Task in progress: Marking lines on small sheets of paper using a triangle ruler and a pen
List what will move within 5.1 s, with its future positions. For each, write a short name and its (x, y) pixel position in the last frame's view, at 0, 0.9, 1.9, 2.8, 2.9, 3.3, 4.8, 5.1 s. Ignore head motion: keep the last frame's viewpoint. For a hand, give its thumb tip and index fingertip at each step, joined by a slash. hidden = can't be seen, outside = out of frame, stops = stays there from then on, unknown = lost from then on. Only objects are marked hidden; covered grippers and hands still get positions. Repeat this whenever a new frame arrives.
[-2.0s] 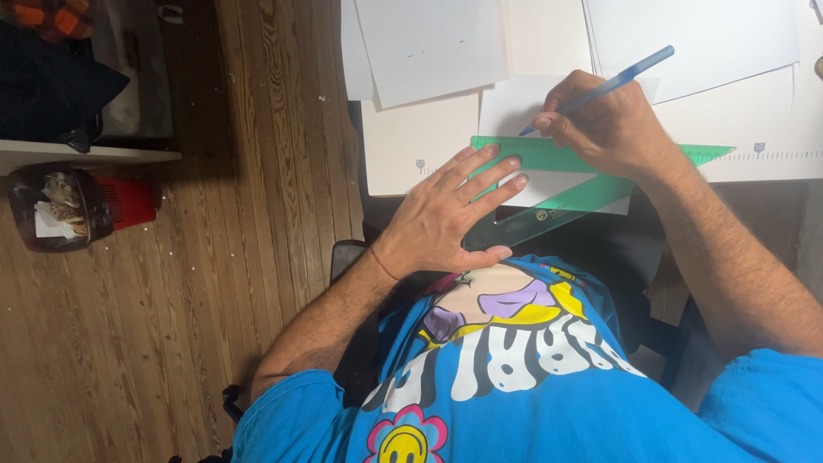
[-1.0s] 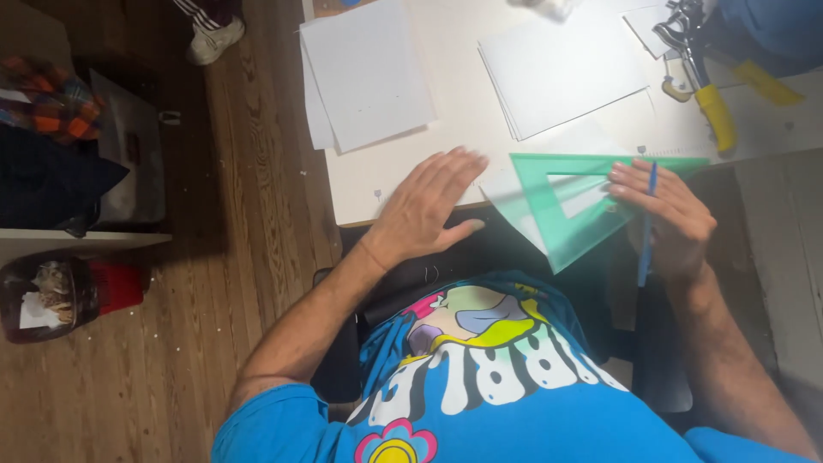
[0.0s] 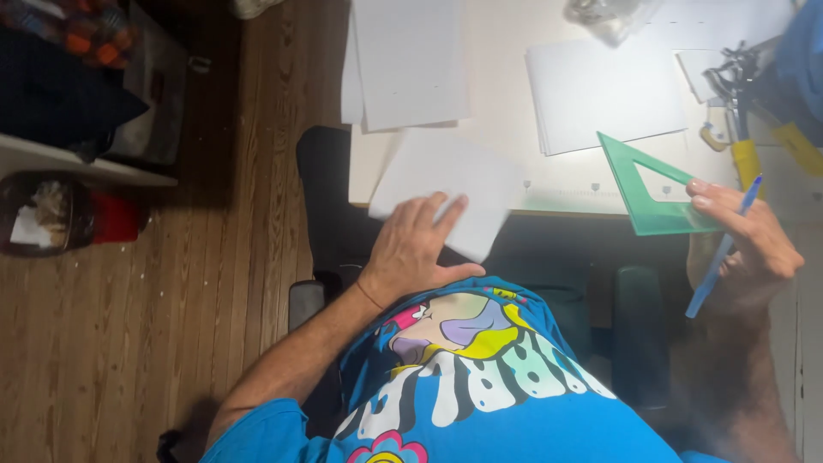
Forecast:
green triangle ruler: (656, 193) (532, 203) (560, 215) (533, 210) stops
blue pen: (724, 247) (568, 242) (590, 267) (559, 255) stops
small white paper sheet: (445, 193) (448, 163) (531, 142) (524, 135) stops
left hand: (483, 274)/(462, 196) (456, 196)/(458, 167) (507, 143)/(556, 149) (497, 203)/(501, 120) stops
right hand: (703, 205)/(694, 202) (543, 222)/(532, 222) (565, 237)/(562, 235) (539, 226)/(532, 223) (536, 229)/(531, 224) stops

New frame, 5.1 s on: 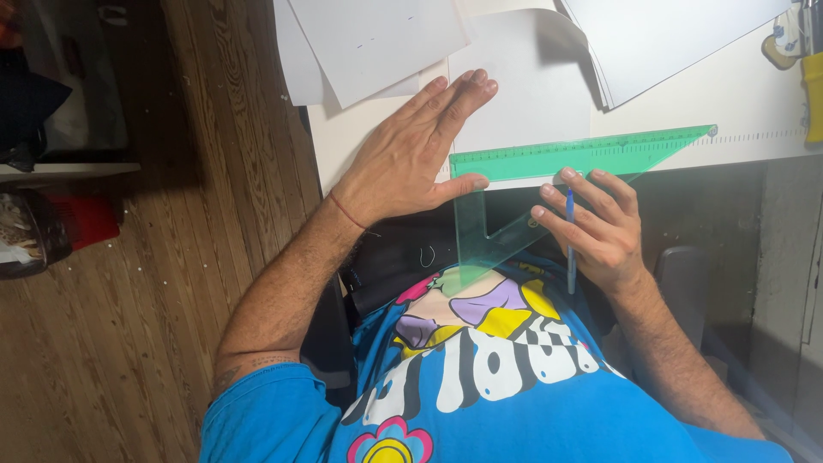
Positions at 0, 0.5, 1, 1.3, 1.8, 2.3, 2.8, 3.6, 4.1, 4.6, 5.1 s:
green triangle ruler: (538, 189) (536, 189) (536, 190) (537, 190) (536, 190) (532, 190) (533, 190) (542, 190) (544, 190) (605, 210) (723, 153)
blue pen: (570, 240) (568, 240) (568, 241) (569, 241) (668, 195) (587, 112) (574, 126) (645, 120) (653, 122) (721, 225) (810, 200)
small white paper sheet: (518, 95) (517, 95) (519, 95) (520, 94) (519, 94) (518, 93) (518, 94) (520, 96) (523, 95) (513, 142) outside
left hand: (493, 183)/(490, 87) (489, 181)/(488, 87) (488, 178)/(489, 88) (490, 179)/(490, 87) (491, 182)/(490, 86) (489, 182)/(488, 84) (487, 182)/(491, 85) (491, 181)/(493, 84) (492, 182)/(493, 85) (470, 268)/(489, 148) (308, 54)/(312, 33)
right hand: (540, 207)/(535, 207) (539, 209)/(534, 208) (538, 207)/(533, 209) (539, 207)/(535, 207) (657, 161)/(622, 139) (529, 132)/(521, 132) (516, 145)/(512, 140) (586, 134)/(572, 133) (595, 132)/(580, 127) (702, 211)/(685, 183) (788, 166)/(792, 150)

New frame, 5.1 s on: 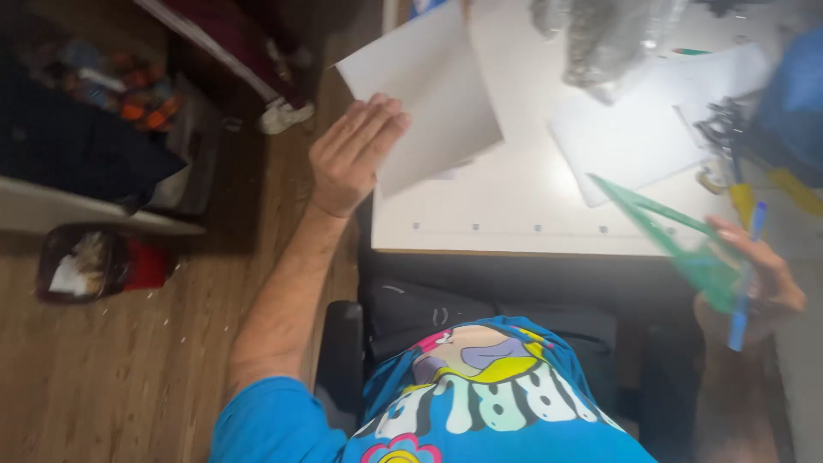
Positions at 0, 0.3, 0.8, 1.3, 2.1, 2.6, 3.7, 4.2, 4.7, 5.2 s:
green triangle ruler: (682, 242) (777, 262) outside outside outside (739, 231) (688, 176) stops
blue pen: (747, 275) (799, 306) outside outside outside (819, 289) (682, 220) (676, 204) (645, 194) (672, 178)
small white paper sheet: (422, 100) (432, 119) (436, 132) stops
stack of white paper sheets: (626, 135) (626, 135) (629, 165) (671, 149) (589, 173) (591, 190) (605, 180) (603, 164) (593, 142) (623, 164)
left hand: (401, 133)/(409, 120) (474, 204)/(489, 145) (589, 275)/(607, 188) (594, 179)/(605, 152) (568, 232)/(576, 204) (590, 247)/(593, 210) (578, 195)/(559, 194) (568, 177)/(549, 173) (559, 177)/(547, 158) (577, 167)/(562, 160)
right hand: (725, 249)/(726, 238) (769, 265)/(777, 265) outside outside outside (787, 265)/(789, 254) (617, 192)/(619, 174) (602, 155)/(609, 157) (582, 167)/(588, 167) (623, 166)/(622, 168)

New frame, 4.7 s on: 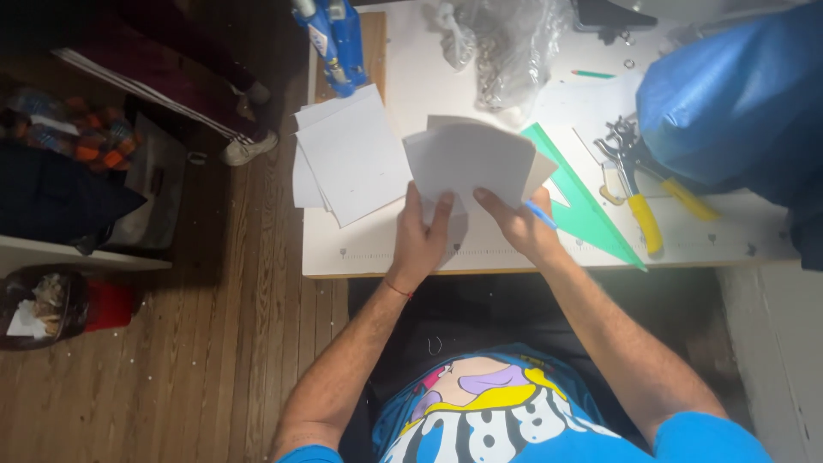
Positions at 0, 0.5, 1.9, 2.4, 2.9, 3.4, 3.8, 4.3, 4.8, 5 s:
green triangle ruler: (566, 195) (566, 195) (563, 268) (551, 259) (541, 252) (536, 252) (536, 252) stops
blue pen: (532, 208) (544, 193) (647, 310) (623, 287) (617, 289) (612, 289) (614, 288) (621, 283) (546, 212) (543, 214)
stack of white paper sheets: (473, 165) (488, 184) (460, 217) stops
left hand: (455, 197)/(445, 180) (464, 188)/(451, 182) (455, 271)/(457, 225) (464, 260)/(455, 224) (502, 244)/(477, 191) stops
right hand: (475, 186)/(483, 186) (501, 185)/(502, 186) (618, 286)/(611, 287) (600, 276)/(588, 275) (592, 277)/(583, 275) (583, 277)/(577, 273) (584, 276)/(579, 271) (591, 295)/(584, 266) (503, 216)/(500, 214) (503, 220)/(501, 217)

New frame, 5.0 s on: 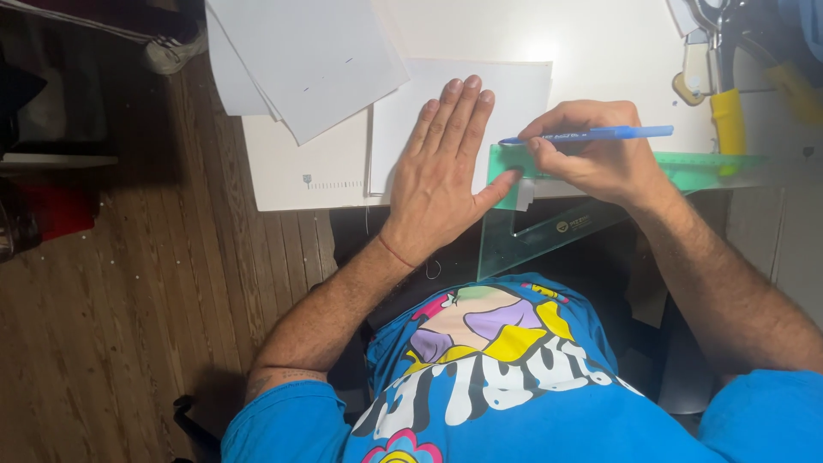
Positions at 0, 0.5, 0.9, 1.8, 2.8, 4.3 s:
green triangle ruler: (568, 195) (567, 197) (570, 196) (577, 201) (513, 196) (529, 196)
blue pen: (586, 135) (610, 119) (589, 135) (636, 205) (563, 218) (612, 205)
stack of white paper sheets: (459, 130) (460, 130) (461, 130) (467, 133) (500, 109) (504, 103)
small white paper sheet: (459, 129) (460, 129) (461, 129) (467, 132) (500, 107) (504, 101)
left hand: (519, 174)/(487, 94) (521, 174)/(489, 93) (522, 173)/(491, 93) (525, 178)/(502, 96) (511, 105)/(575, 82) (511, 183)/(575, 91)
right hand: (526, 144)/(522, 136) (549, 121)/(540, 117) (530, 144)/(525, 135) (583, 248)/(579, 175) (531, 210)/(528, 194) (554, 216)/(583, 178)

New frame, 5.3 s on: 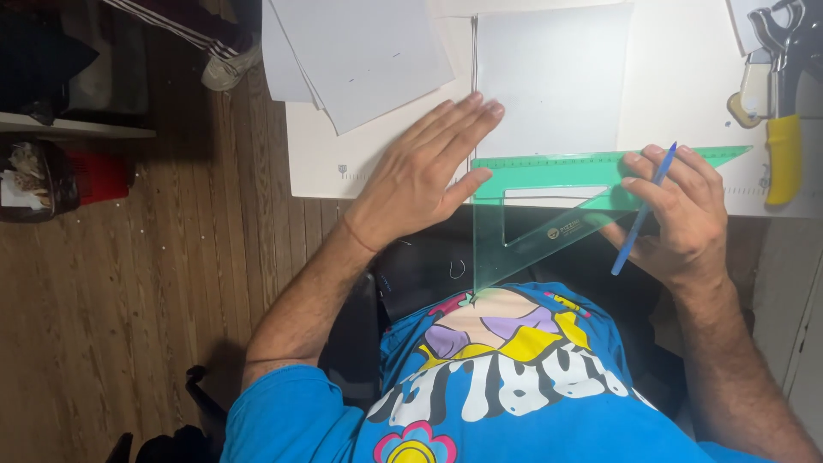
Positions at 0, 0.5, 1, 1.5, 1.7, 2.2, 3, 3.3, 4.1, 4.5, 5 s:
green triangle ruler: (559, 201) (558, 200) (559, 199) (562, 199) (560, 199) (559, 197) (563, 199) (564, 198) (559, 207) outside (718, 97)
blue pen: (644, 208) (642, 211) (643, 211) (739, 201) (691, 149) (617, 120) (720, 116) (686, 132) (644, 208) (797, 190) (746, 166)
small white paper sheet: (549, 102) (549, 102) (549, 102) (549, 102) (549, 102) (549, 102) (549, 102) (549, 102) (549, 102) (544, 115) (381, 16)
left hand: (493, 175)/(495, 111) (488, 170)/(490, 109) (490, 171)/(494, 109) (490, 172)/(494, 108) (491, 174)/(493, 108) (493, 174)/(493, 106) (494, 172)/(497, 104) (492, 170)/(497, 105) (487, 169)/(495, 112) (522, 220)/(537, 176) (253, 61)/(253, 20)
right hand: (593, 214)/(627, 184) (590, 214)/(619, 184) (595, 217)/(622, 187) (712, 212)/(694, 155) (661, 132)/(651, 100) (562, 142)/(552, 139) (640, 129)/(627, 126) (618, 148)/(607, 139) (610, 221)/(609, 181) (778, 160)/(765, 134) (730, 139)/(707, 131)

